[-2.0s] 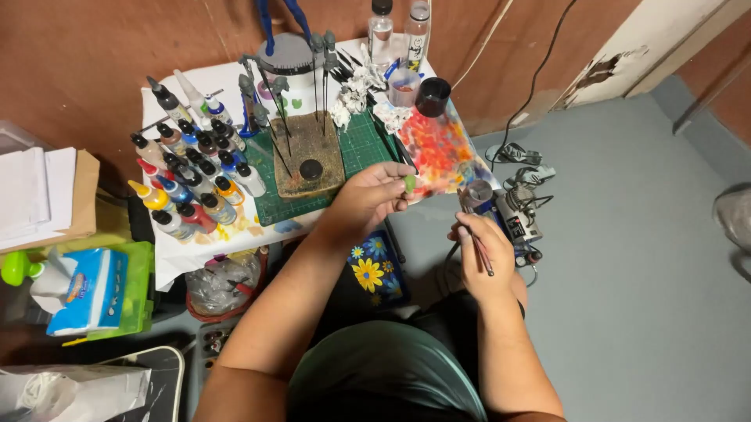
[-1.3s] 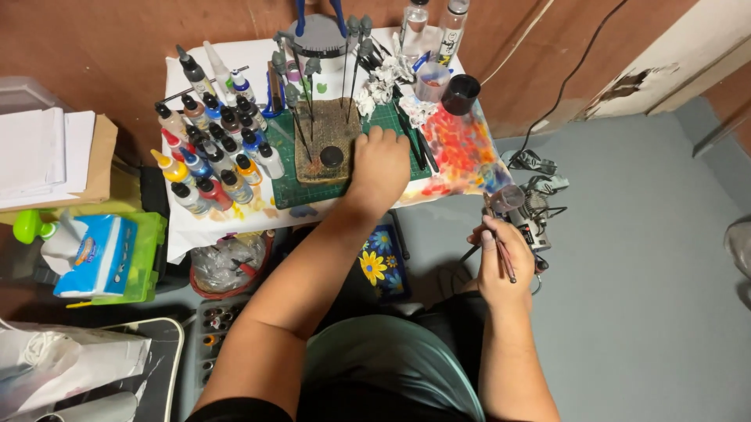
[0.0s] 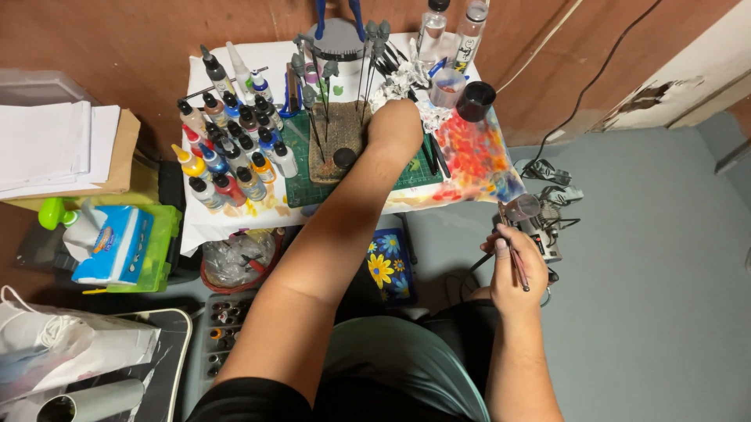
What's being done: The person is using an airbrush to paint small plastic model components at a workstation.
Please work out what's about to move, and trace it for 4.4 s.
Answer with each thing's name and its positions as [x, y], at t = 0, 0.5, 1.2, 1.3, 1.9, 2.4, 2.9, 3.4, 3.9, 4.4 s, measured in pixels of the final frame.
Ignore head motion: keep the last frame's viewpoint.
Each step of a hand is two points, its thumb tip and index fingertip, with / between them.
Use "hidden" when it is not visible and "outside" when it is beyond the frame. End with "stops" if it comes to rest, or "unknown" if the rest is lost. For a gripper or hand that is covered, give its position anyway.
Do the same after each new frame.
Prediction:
airbrush with paint cup: [512, 246] [515, 243] [503, 243] [504, 244] [498, 242] [514, 224] [497, 233] [492, 241] stops
small green model part: [412, 165] [412, 165] [412, 165] [412, 165] [412, 165] [433, 176] [462, 191] [477, 202] [480, 206] [481, 207]
left hand: [410, 122]/[407, 129] [470, 195]/[479, 180] [494, 229]/[499, 219] [493, 231]/[497, 220] [467, 208]/[477, 203] [415, 169]/[406, 164] [455, 191]/[465, 181] [472, 202]/[474, 192] [474, 206]/[476, 196] [474, 205]/[477, 199]
right hand: [503, 239]/[497, 228] [498, 228]/[498, 218] [490, 225]/[486, 225] [486, 229]/[486, 228] [486, 233]/[480, 231] [517, 229]/[507, 221] [480, 227]/[475, 221] stops

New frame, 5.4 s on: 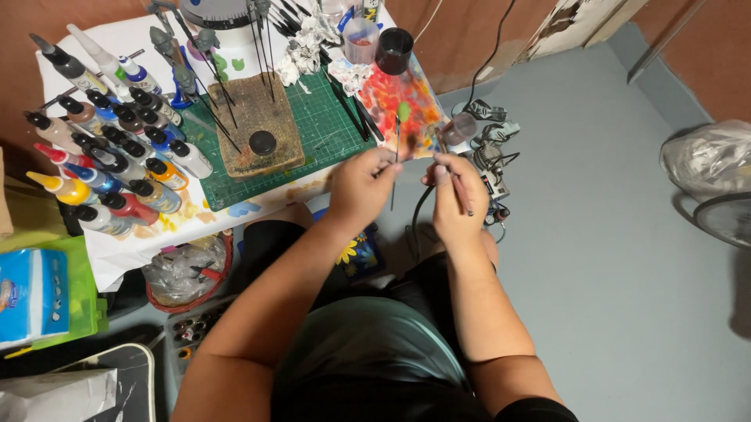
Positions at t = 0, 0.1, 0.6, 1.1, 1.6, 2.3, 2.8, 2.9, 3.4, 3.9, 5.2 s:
airbrush with paint cup: [453, 175] [461, 163] [455, 153] [454, 152] [455, 155] [452, 155] [447, 157] [448, 156] [453, 155] [447, 155] [455, 157]
thin black stick with alligator clip: [395, 162] [390, 147] [388, 143] [389, 144] stops
left hand: [401, 168]/[395, 160] [391, 157]/[389, 151] [387, 151]/[387, 144] [387, 151]/[389, 145] [385, 152]/[387, 147] stops
right hand: [442, 165]/[435, 158] [454, 159]/[457, 148] [447, 148]/[455, 132] [446, 148]/[455, 136] [447, 150]/[456, 138] [446, 152]/[455, 141] [439, 151]/[449, 142] [441, 150]/[451, 141] [444, 149]/[455, 139] [442, 149]/[452, 140] [447, 152]/[457, 141]

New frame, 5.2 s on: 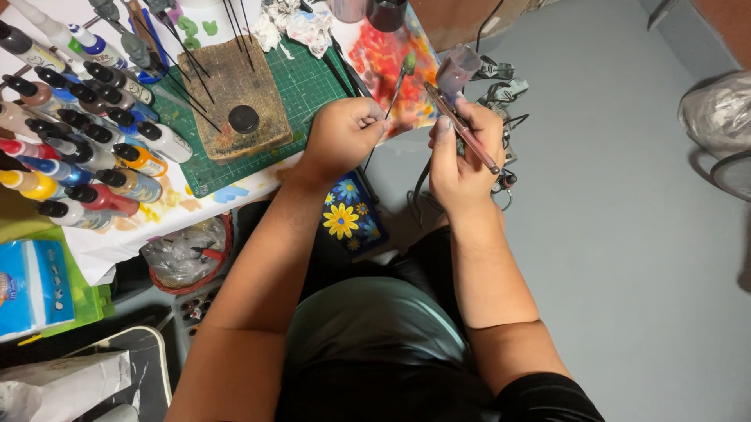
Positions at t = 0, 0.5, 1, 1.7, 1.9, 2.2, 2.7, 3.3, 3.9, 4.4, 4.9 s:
airbrush with paint cup: [460, 125] [458, 121] [459, 129] [459, 132] [457, 132] [473, 130] [473, 127] [475, 121] [479, 126] [471, 132] [481, 131]
right hand: [451, 120]/[462, 106] [449, 114]/[460, 101] [449, 123]/[462, 111] [450, 129]/[463, 117] [450, 129]/[461, 118] [464, 123]/[476, 107] [464, 121]/[474, 108] [465, 115]/[476, 102] [470, 119]/[481, 104] [461, 126]/[473, 114] [471, 123]/[485, 105]

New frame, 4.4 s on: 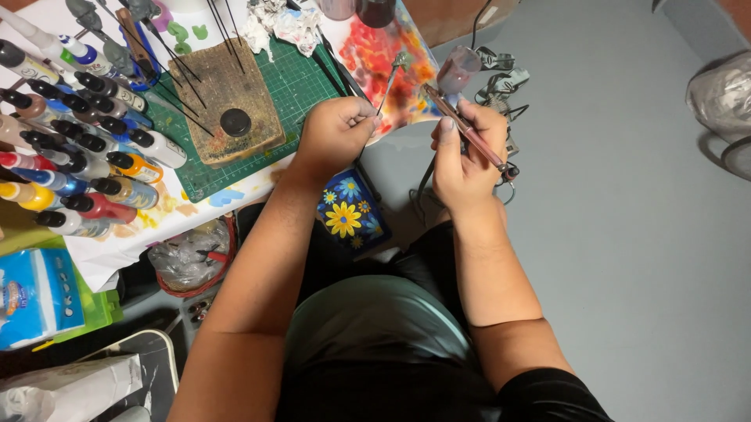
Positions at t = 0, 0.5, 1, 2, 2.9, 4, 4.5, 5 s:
airbrush with paint cup: [462, 127] [473, 126] [474, 122] [463, 128] [474, 125] [485, 167] [480, 200] [500, 129]
right hand: [452, 121]/[464, 108] [462, 117]/[476, 98] [464, 117]/[475, 102] [451, 121]/[462, 109] [461, 118]/[474, 105] [468, 152]/[454, 149] [473, 191]/[445, 186] [488, 124]/[496, 103]

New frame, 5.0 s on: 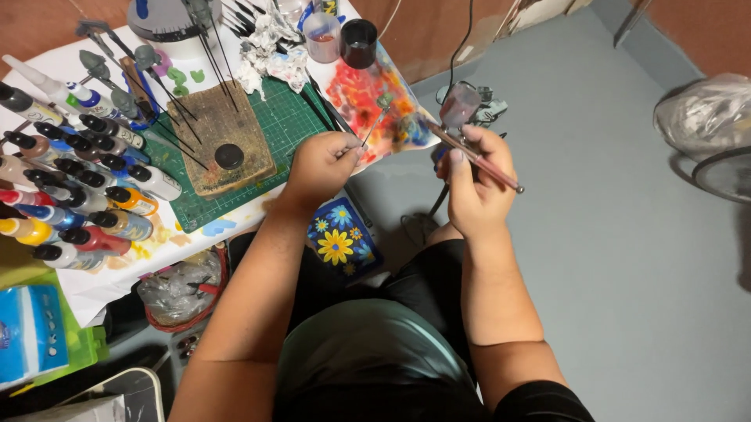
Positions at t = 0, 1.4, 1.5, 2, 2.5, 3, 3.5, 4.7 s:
small green model part: [385, 102] [387, 111] [389, 112] [390, 114] [392, 116] [396, 118] [396, 118] [399, 103]

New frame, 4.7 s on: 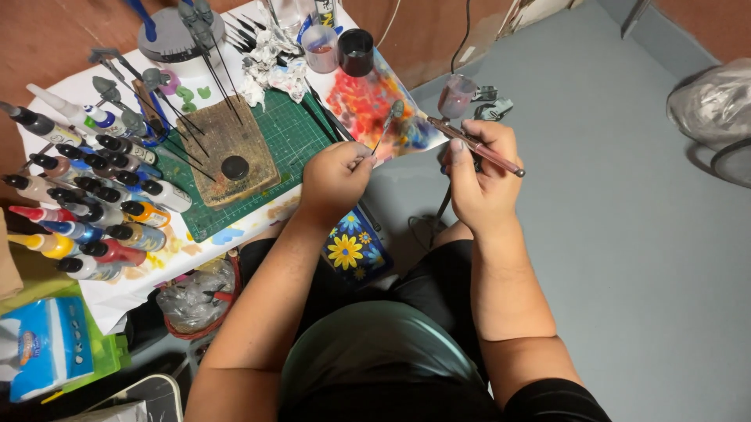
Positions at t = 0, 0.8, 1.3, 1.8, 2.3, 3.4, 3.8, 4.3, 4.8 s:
airbrush with paint cup: [474, 145] [472, 148] [467, 153] [457, 160] [451, 157] [442, 156] stops
thin black stick with alligator clip: [375, 149] [376, 152] [382, 151] [392, 173] stops
left hand: [371, 162]/[371, 156] [371, 161]/[372, 157] [383, 165]/[382, 160] [396, 163]/[393, 166] stops
right hand: [458, 140]/[464, 127] [458, 144]/[463, 132] [457, 147]/[463, 136] [443, 152]/[451, 140] [439, 152]/[449, 140] [431, 151]/[439, 141] stops

